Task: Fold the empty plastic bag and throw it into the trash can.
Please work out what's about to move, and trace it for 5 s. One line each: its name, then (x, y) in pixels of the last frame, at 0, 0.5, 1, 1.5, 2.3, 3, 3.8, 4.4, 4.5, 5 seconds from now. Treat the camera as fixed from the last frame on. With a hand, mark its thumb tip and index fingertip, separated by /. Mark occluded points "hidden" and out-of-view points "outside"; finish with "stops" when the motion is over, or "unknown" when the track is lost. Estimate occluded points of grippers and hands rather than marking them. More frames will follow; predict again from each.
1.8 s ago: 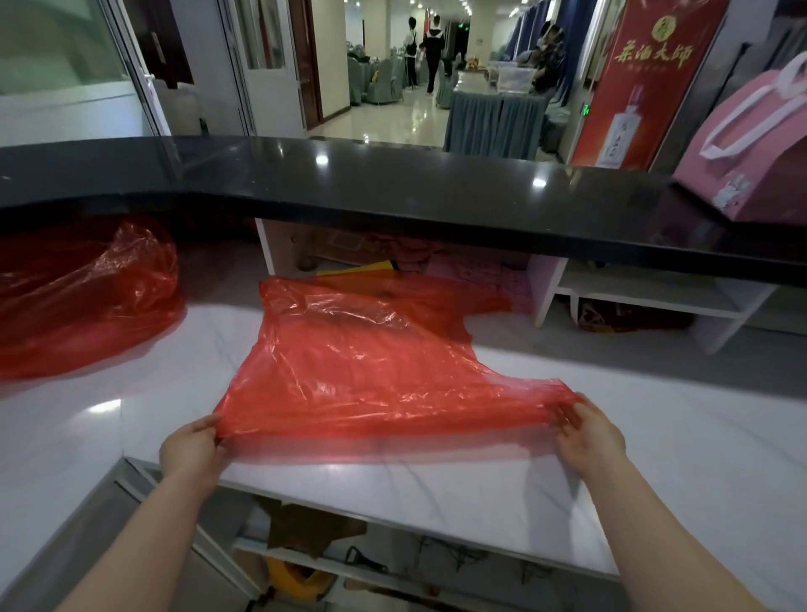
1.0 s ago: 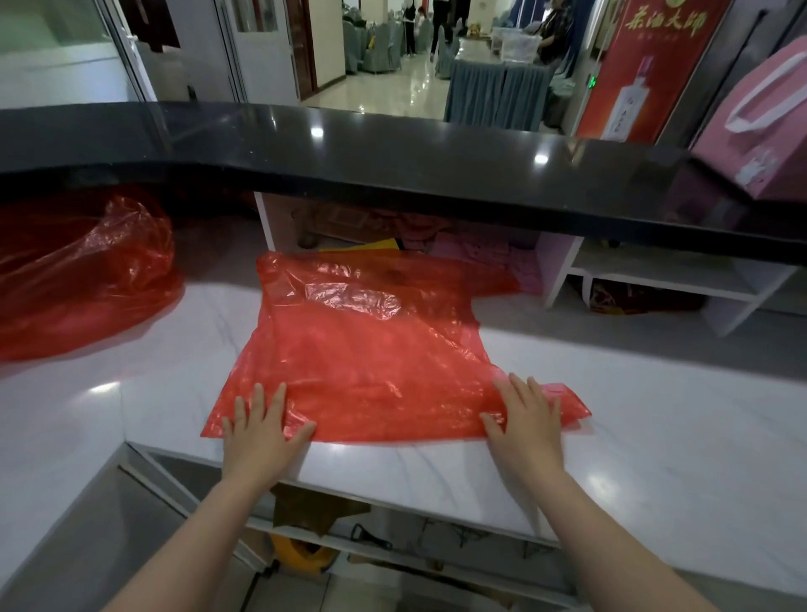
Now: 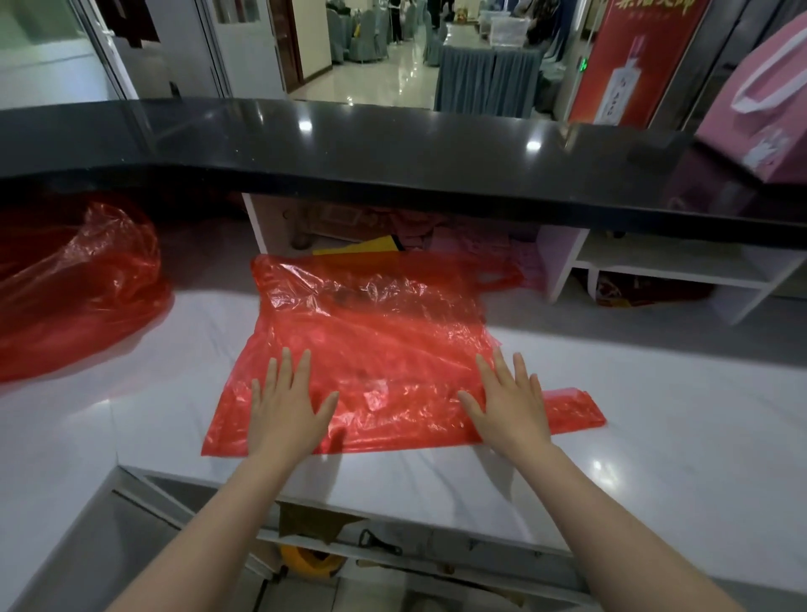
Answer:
red plastic bag: (376, 353) (369, 352) (367, 361) (365, 369) (376, 384) (388, 388) (393, 399) (398, 408) (399, 407) (387, 398)
left hand: (336, 385)/(300, 343) (292, 328)/(297, 307) (302, 349)/(288, 319) (251, 323)/(256, 309) (266, 304)/(259, 301) (296, 280)/(303, 274) (319, 297)/(314, 275) (353, 321)/(335, 292) (354, 316)/(334, 283) (322, 383)/(319, 345)
right hand: (461, 387)/(482, 348) (422, 349)/(417, 309) (422, 366)/(432, 330) (407, 347)/(413, 314) (409, 356)/(420, 328) (490, 286)/(487, 267) (474, 304)/(485, 285) (450, 334)/(462, 305) (450, 332)/(462, 302) (452, 397)/(449, 366)

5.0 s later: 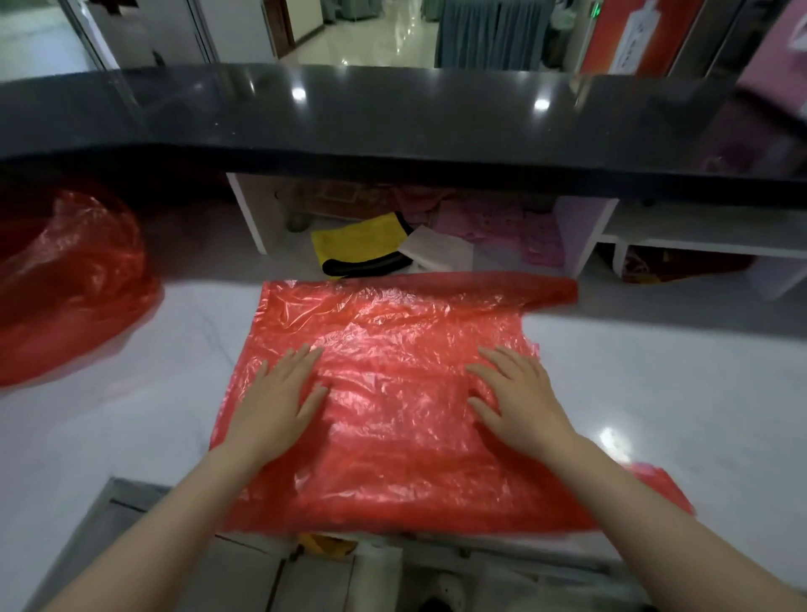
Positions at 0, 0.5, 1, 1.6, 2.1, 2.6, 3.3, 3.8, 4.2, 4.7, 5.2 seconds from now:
red plastic bag: (397, 397) (385, 412) (401, 413) (405, 428) (407, 388) (397, 367) (381, 360) (384, 352) (379, 347) (387, 350) (380, 360)
left hand: (325, 384)/(320, 341) (309, 467)/(294, 409) (313, 480)/(294, 413) (271, 540)/(273, 451) (234, 428)/(239, 423) (237, 361)/(247, 377) (232, 349)/(221, 363) (313, 330)/(293, 303) (310, 315)/(292, 304) (374, 332)/(350, 302) (352, 334)/(344, 308)
right hand: (468, 394)/(463, 359) (499, 508)/(510, 437) (496, 546)/(496, 475) (526, 550)/(505, 507) (583, 420)/(561, 407) (507, 296)/(498, 292) (446, 299)/(441, 298) (417, 294)/(407, 272) (416, 305)/(420, 281) (423, 327)/(435, 297) (533, 326)/(539, 312)

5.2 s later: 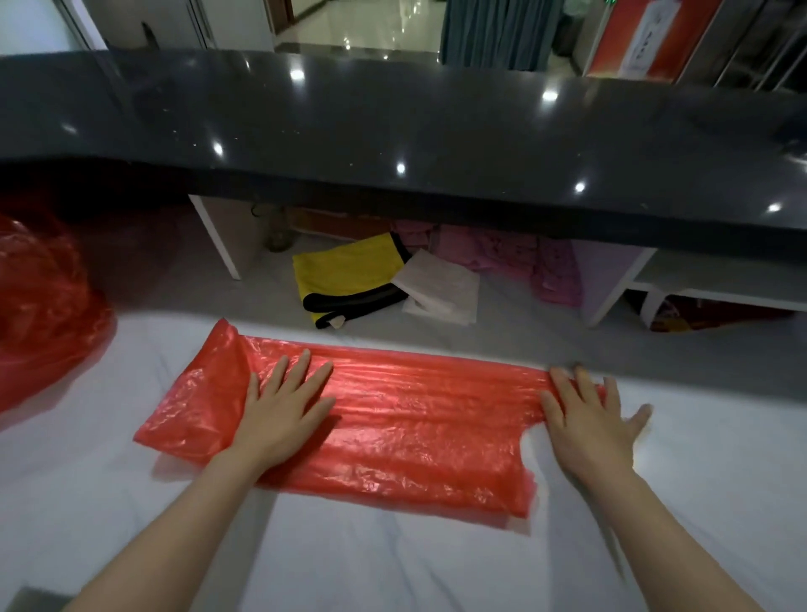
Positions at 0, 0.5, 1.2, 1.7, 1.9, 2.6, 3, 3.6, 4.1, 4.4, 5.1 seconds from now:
red plastic bag: (366, 423) (376, 431) (380, 432) (392, 437) (376, 436) (354, 424) (355, 414) (353, 418) (317, 461) (297, 530) (265, 533)
left hand: (333, 393)/(326, 355) (387, 406)/(376, 358) (493, 437)/(473, 381) (489, 405)/(484, 366) (473, 424)/(479, 386) (380, 406)/(375, 410) (405, 418)/(403, 379) (335, 448)/(368, 410) (279, 578)/(283, 491) outside/(259, 580) outside
right hand: (547, 389)/(553, 365) (588, 417)/(607, 389) (604, 386)/(592, 399) (588, 411)/(566, 366) (524, 393)/(542, 371) (435, 404)/(439, 404) (459, 425)/(426, 410) (479, 442)/(445, 419) (464, 514)/(438, 487) (425, 597)/(391, 557) outside/(341, 523)

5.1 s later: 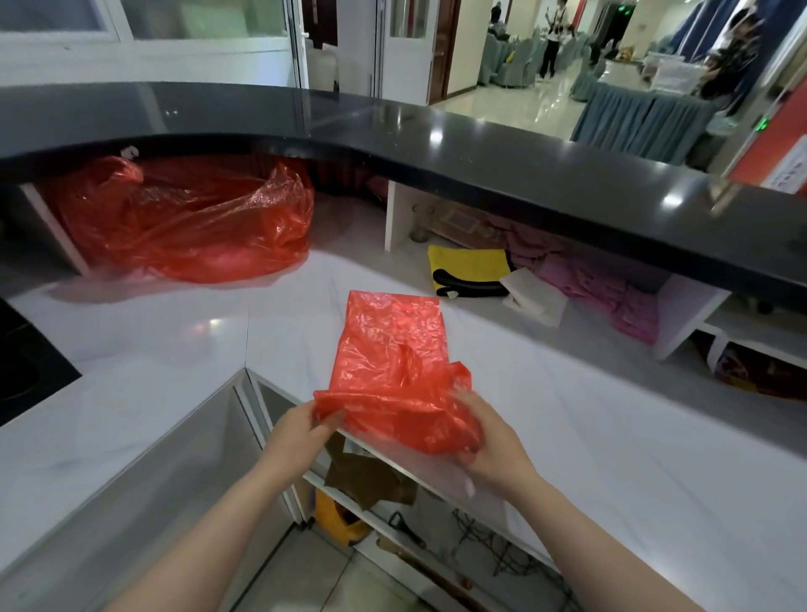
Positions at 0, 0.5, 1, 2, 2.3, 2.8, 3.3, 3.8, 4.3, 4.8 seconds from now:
red plastic bag: (397, 375) (397, 369) (419, 376) (444, 370) (439, 379) (442, 381) (439, 383) (447, 379) (442, 374) (442, 343)
left hand: (345, 406)/(349, 405) (366, 435)/(351, 386) (371, 384)/(369, 366) (443, 377)/(430, 334) (440, 383)/(423, 342) (442, 386)/(425, 346) (447, 390)/(427, 346) (405, 380)/(406, 351) (365, 383)/(410, 362) (394, 369)/(398, 364)
right hand: (438, 457)/(444, 388) (444, 404)/(442, 408) (468, 377)/(464, 389) (457, 361)/(491, 311) (450, 379)/(441, 339) (446, 364)/(451, 333) (446, 372)/(444, 343) (474, 358)/(472, 329) (508, 416)/(471, 377) (485, 357)/(489, 374)

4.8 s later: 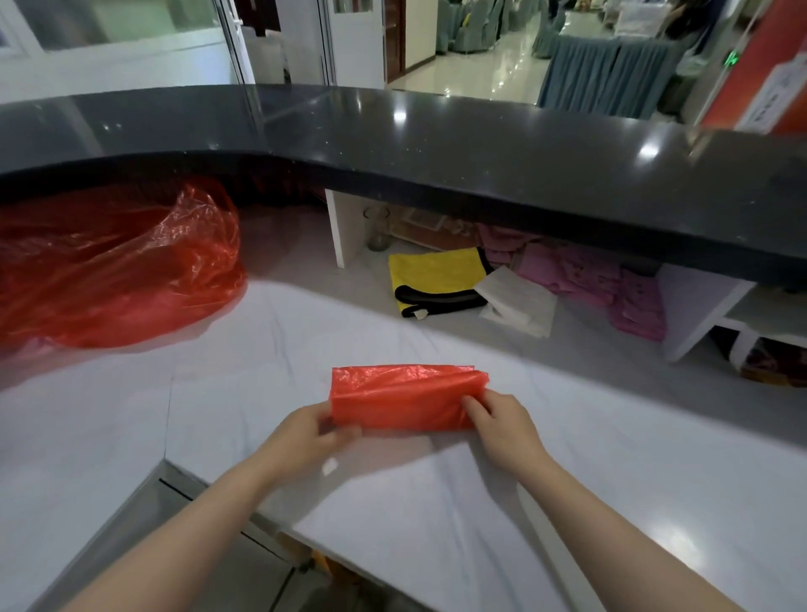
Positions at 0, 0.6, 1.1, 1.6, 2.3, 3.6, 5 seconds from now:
red plastic bag: (406, 397) (414, 403) (408, 408) (406, 408) (491, 388) (529, 413) (529, 413)
red plastic bag: (116, 265) (116, 265) (116, 265) (116, 265) (116, 265) (103, 269) (293, 372)
left hand: (354, 432)/(360, 421) (399, 397)/(411, 362) (411, 395)/(407, 359) (412, 395)/(407, 358) (415, 369)/(408, 321) (185, 301)/(193, 275) (131, 425)/(127, 406)
right hand: (465, 396)/(473, 418) (458, 384)/(473, 378) (425, 390)/(421, 354) (424, 398)/(423, 362) (467, 370)/(466, 337) (293, 296)/(287, 264) (350, 342)/(355, 306)

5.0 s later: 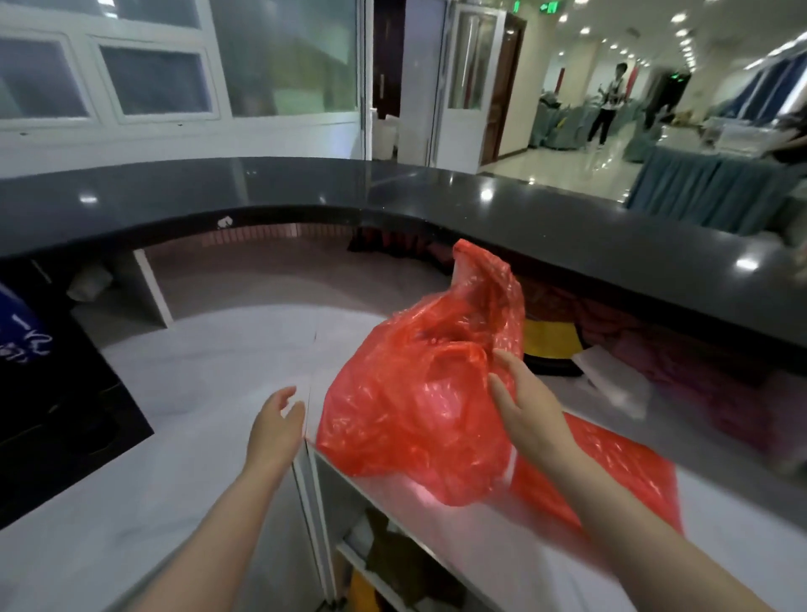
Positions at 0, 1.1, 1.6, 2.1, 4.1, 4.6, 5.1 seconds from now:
red plastic bag: (422, 391) (459, 384) (458, 393) (468, 388) (474, 391) (473, 399) (483, 424)
left hand: (300, 401)/(295, 387) (405, 431)/(395, 365) (313, 393)/(324, 378) (315, 405)/(325, 392) (403, 311)/(412, 298) unknown
right hand: (488, 374)/(491, 347) (562, 414)/(564, 415) (699, 492)/(698, 501) (748, 531)/(719, 508) (609, 354)/(603, 341) (631, 369)/(638, 358) (656, 413)/(680, 409)

